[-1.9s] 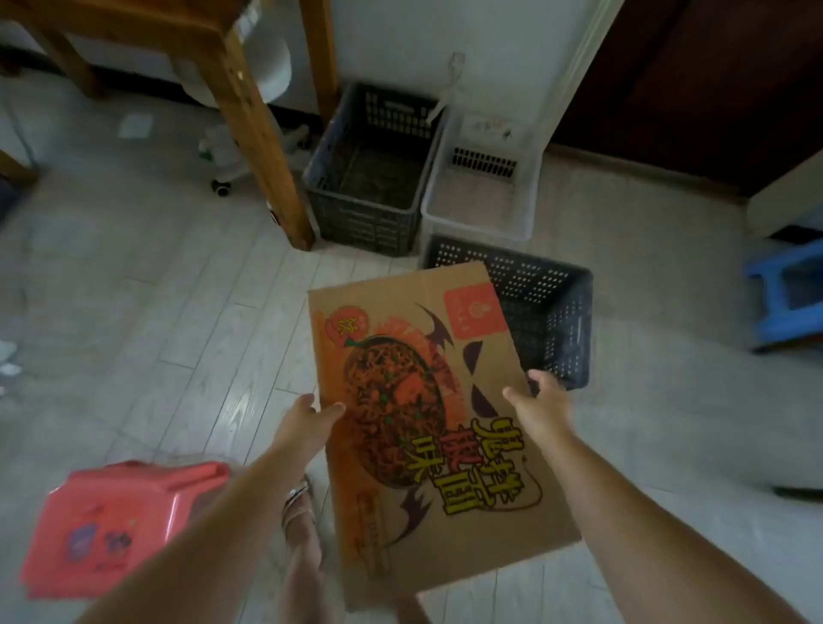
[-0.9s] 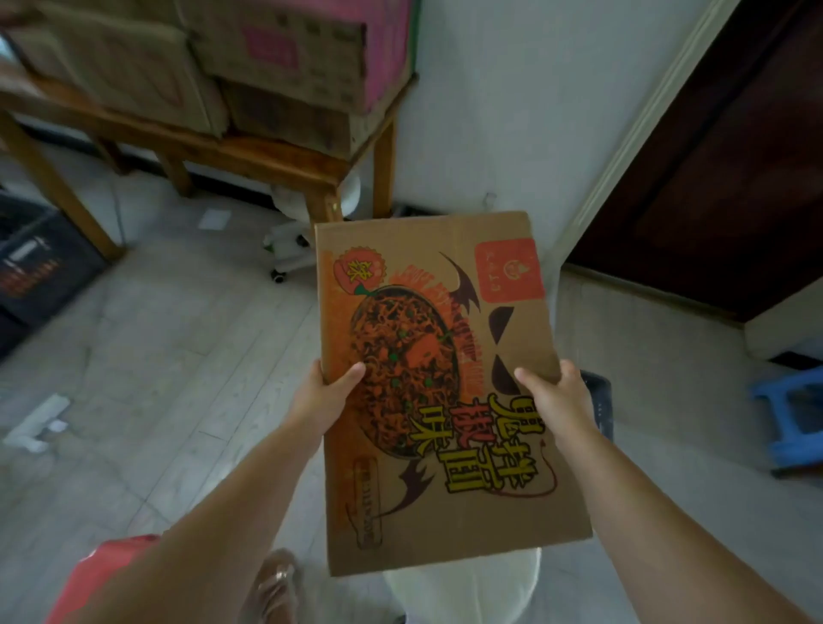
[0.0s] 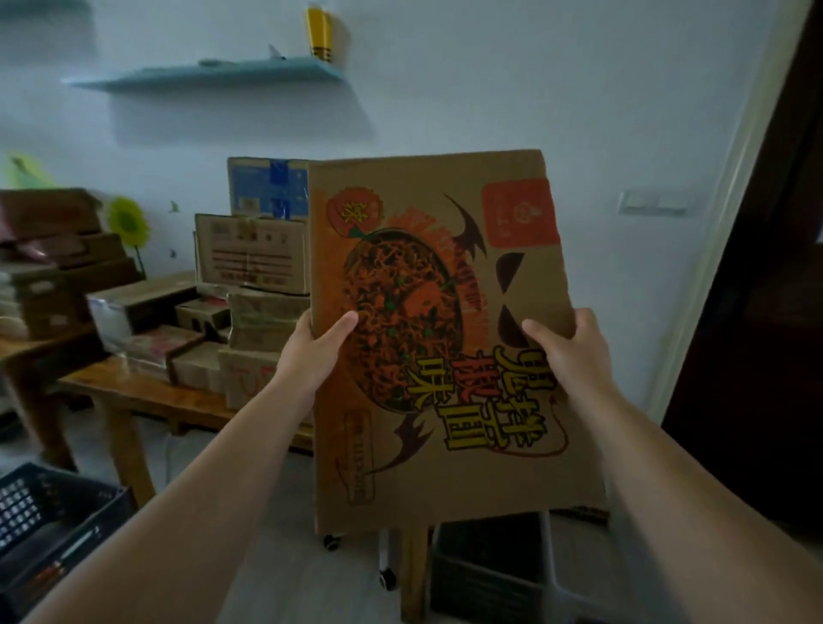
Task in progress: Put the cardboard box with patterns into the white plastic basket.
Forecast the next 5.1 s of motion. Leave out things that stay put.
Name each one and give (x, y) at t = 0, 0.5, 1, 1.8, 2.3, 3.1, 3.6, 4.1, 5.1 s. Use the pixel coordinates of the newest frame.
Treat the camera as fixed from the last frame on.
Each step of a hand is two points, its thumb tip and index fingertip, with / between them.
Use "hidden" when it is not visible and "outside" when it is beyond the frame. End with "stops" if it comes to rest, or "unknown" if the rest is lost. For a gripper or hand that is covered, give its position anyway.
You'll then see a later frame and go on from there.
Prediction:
brown cardboard box with noodle pattern: (447, 341) (440, 222) (436, 210) (463, 202) (453, 191) (442, 184) (449, 187) (452, 207) (444, 205)
left hand: (351, 306)/(325, 305) (387, 197)/(361, 203) (389, 202)/(372, 186) (418, 207)/(408, 182) (413, 196)/(398, 175) (369, 156)/(402, 171) (380, 162)/(407, 180) (386, 187)/(403, 187) (391, 193)/(392, 182)
right hand: (526, 317)/(555, 313) (499, 218)/(522, 213) (471, 212)/(506, 196) (493, 211)/(525, 189) (485, 203)/(510, 183) (505, 177)/(498, 178) (508, 196)/(503, 194) (538, 187)/(505, 201) (505, 233)/(503, 227)

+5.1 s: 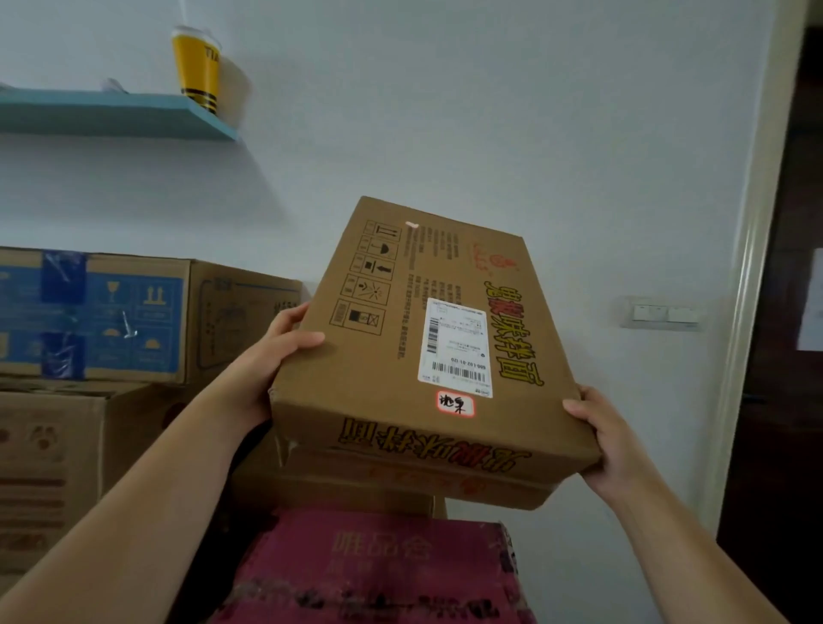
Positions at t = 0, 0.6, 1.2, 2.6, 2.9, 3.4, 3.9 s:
brown cardboard box with noodle pattern: (435, 354) (428, 326) (413, 309) (807, 490) outside outside outside
left hand: (323, 332)/(323, 307) (322, 394)/(313, 327) (316, 378)/(305, 350) (719, 514)/(687, 513) outside outside outside
right hand: (557, 405)/(551, 393) (537, 417)/(550, 366) (507, 433)/(546, 378) outside outside outside outside

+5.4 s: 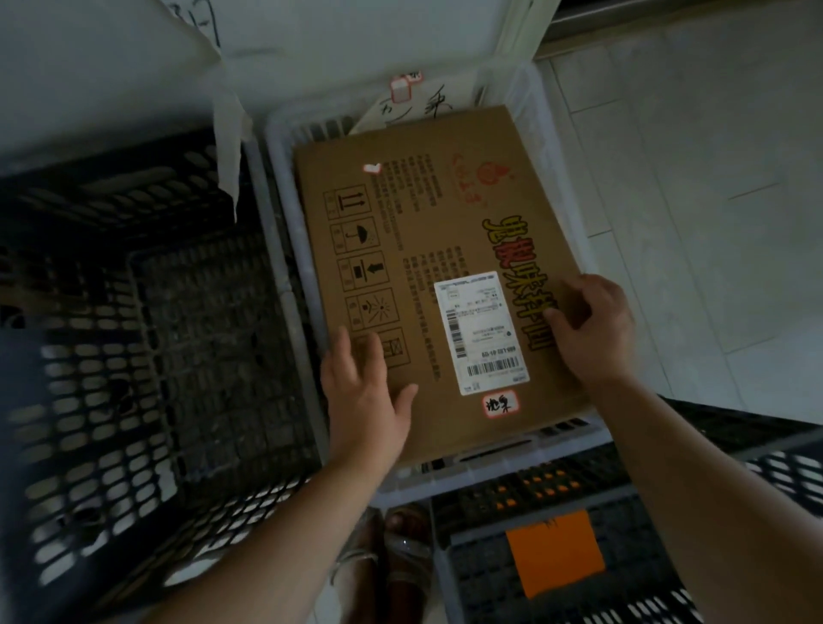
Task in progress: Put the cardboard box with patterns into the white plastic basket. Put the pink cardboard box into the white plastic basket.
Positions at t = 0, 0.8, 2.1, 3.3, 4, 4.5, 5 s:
brown cardboard box with noodle pattern: (440, 280) (432, 291) (424, 373) stops
left hand: (412, 378)/(369, 325) (423, 406)/(416, 342) unknown
right hand: (547, 309)/(567, 276) (500, 372)/(491, 327) unknown

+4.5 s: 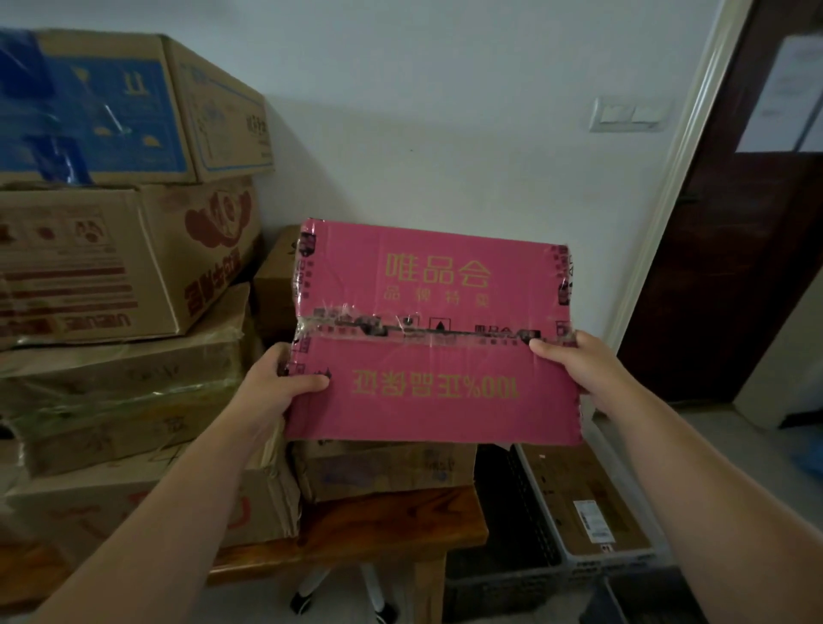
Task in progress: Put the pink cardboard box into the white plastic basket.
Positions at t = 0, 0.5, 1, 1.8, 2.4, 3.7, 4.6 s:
pink cardboard box: (435, 335) (443, 336) (436, 315) (449, 286) (455, 344) (455, 308) (667, 358)
left hand: (331, 377)/(317, 356) (354, 347)/(329, 324) (271, 270)/(319, 303) (281, 257)/(330, 296) (312, 277)/(343, 315) (337, 313)/(333, 287) (573, 315)/(552, 319)
right hand: (524, 340)/(532, 336) (544, 328)/(554, 304) (531, 315)/(543, 288) (588, 313)/(571, 303) (622, 292)/(568, 327) (584, 321)/(579, 300) (772, 408)/(760, 408)

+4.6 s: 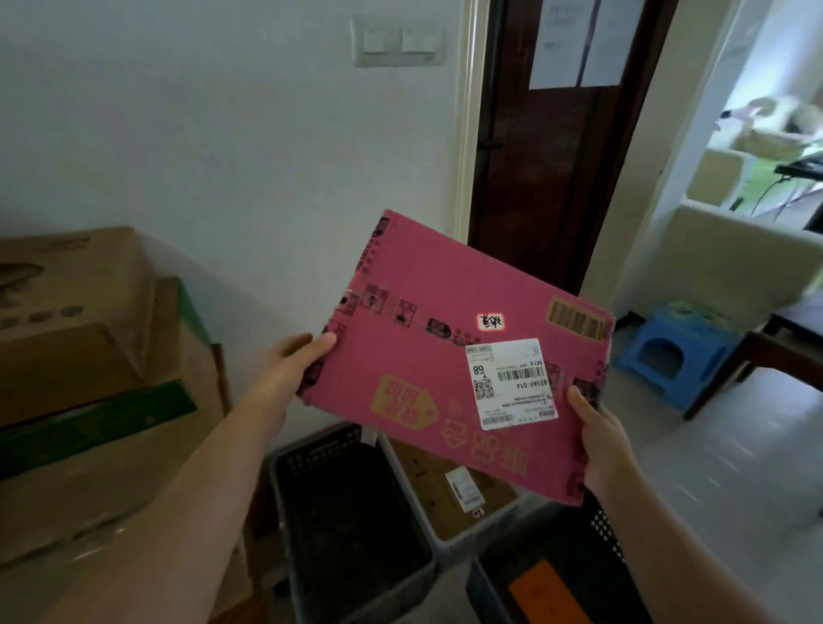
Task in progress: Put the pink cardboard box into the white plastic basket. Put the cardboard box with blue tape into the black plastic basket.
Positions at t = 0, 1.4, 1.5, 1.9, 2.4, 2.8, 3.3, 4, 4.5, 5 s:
pink cardboard box: (463, 354) (442, 446) (439, 440) (436, 440) (432, 435) (436, 432) (436, 432) (436, 432) hidden hidden
left hand: (334, 332)/(322, 335) (433, 478)/(425, 478) (433, 478)/(427, 477) (422, 472)/(416, 481) (412, 465)/(414, 471) (416, 426)/(399, 435) (394, 312)/(369, 317) (216, 235)/(147, 247) unknown
right hand: (565, 392)/(556, 392) (464, 484)/(471, 495) (463, 485)/(465, 493) (487, 453)/(508, 453) (481, 451)/(485, 450) (460, 418)/(485, 419) (459, 303)/(467, 306) (346, 199)/(340, 204) outside unknown

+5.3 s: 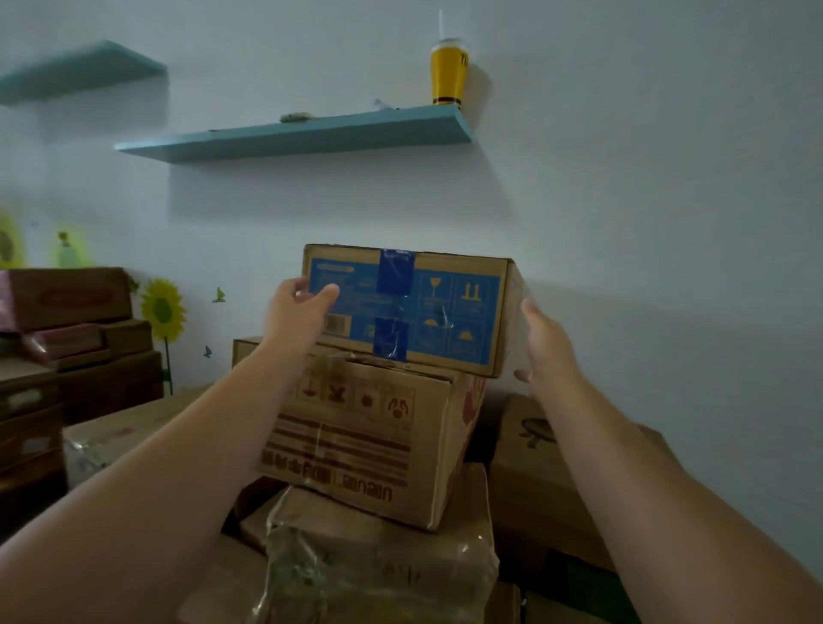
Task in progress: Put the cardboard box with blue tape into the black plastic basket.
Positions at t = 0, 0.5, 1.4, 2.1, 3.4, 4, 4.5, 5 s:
cardboard box with blue tape: (411, 309) (444, 320) (467, 273) (469, 234) (487, 206) (476, 202) (470, 227) (440, 320)
left hand: (331, 281)/(304, 277) (290, 222)/(305, 258) (306, 245)/(309, 249) (313, 257)/(318, 254) (342, 239)/(330, 209) (277, 180)/(326, 209) (269, 237)/(284, 230) (239, 205)/(302, 263)
right hand: (526, 298)/(531, 313) (515, 234)/(492, 301) (508, 261)/(486, 272) (500, 253)/(485, 260) (486, 247)/(531, 217) (553, 181)/(515, 209) (473, 278)/(496, 262) (485, 268)/(454, 298)

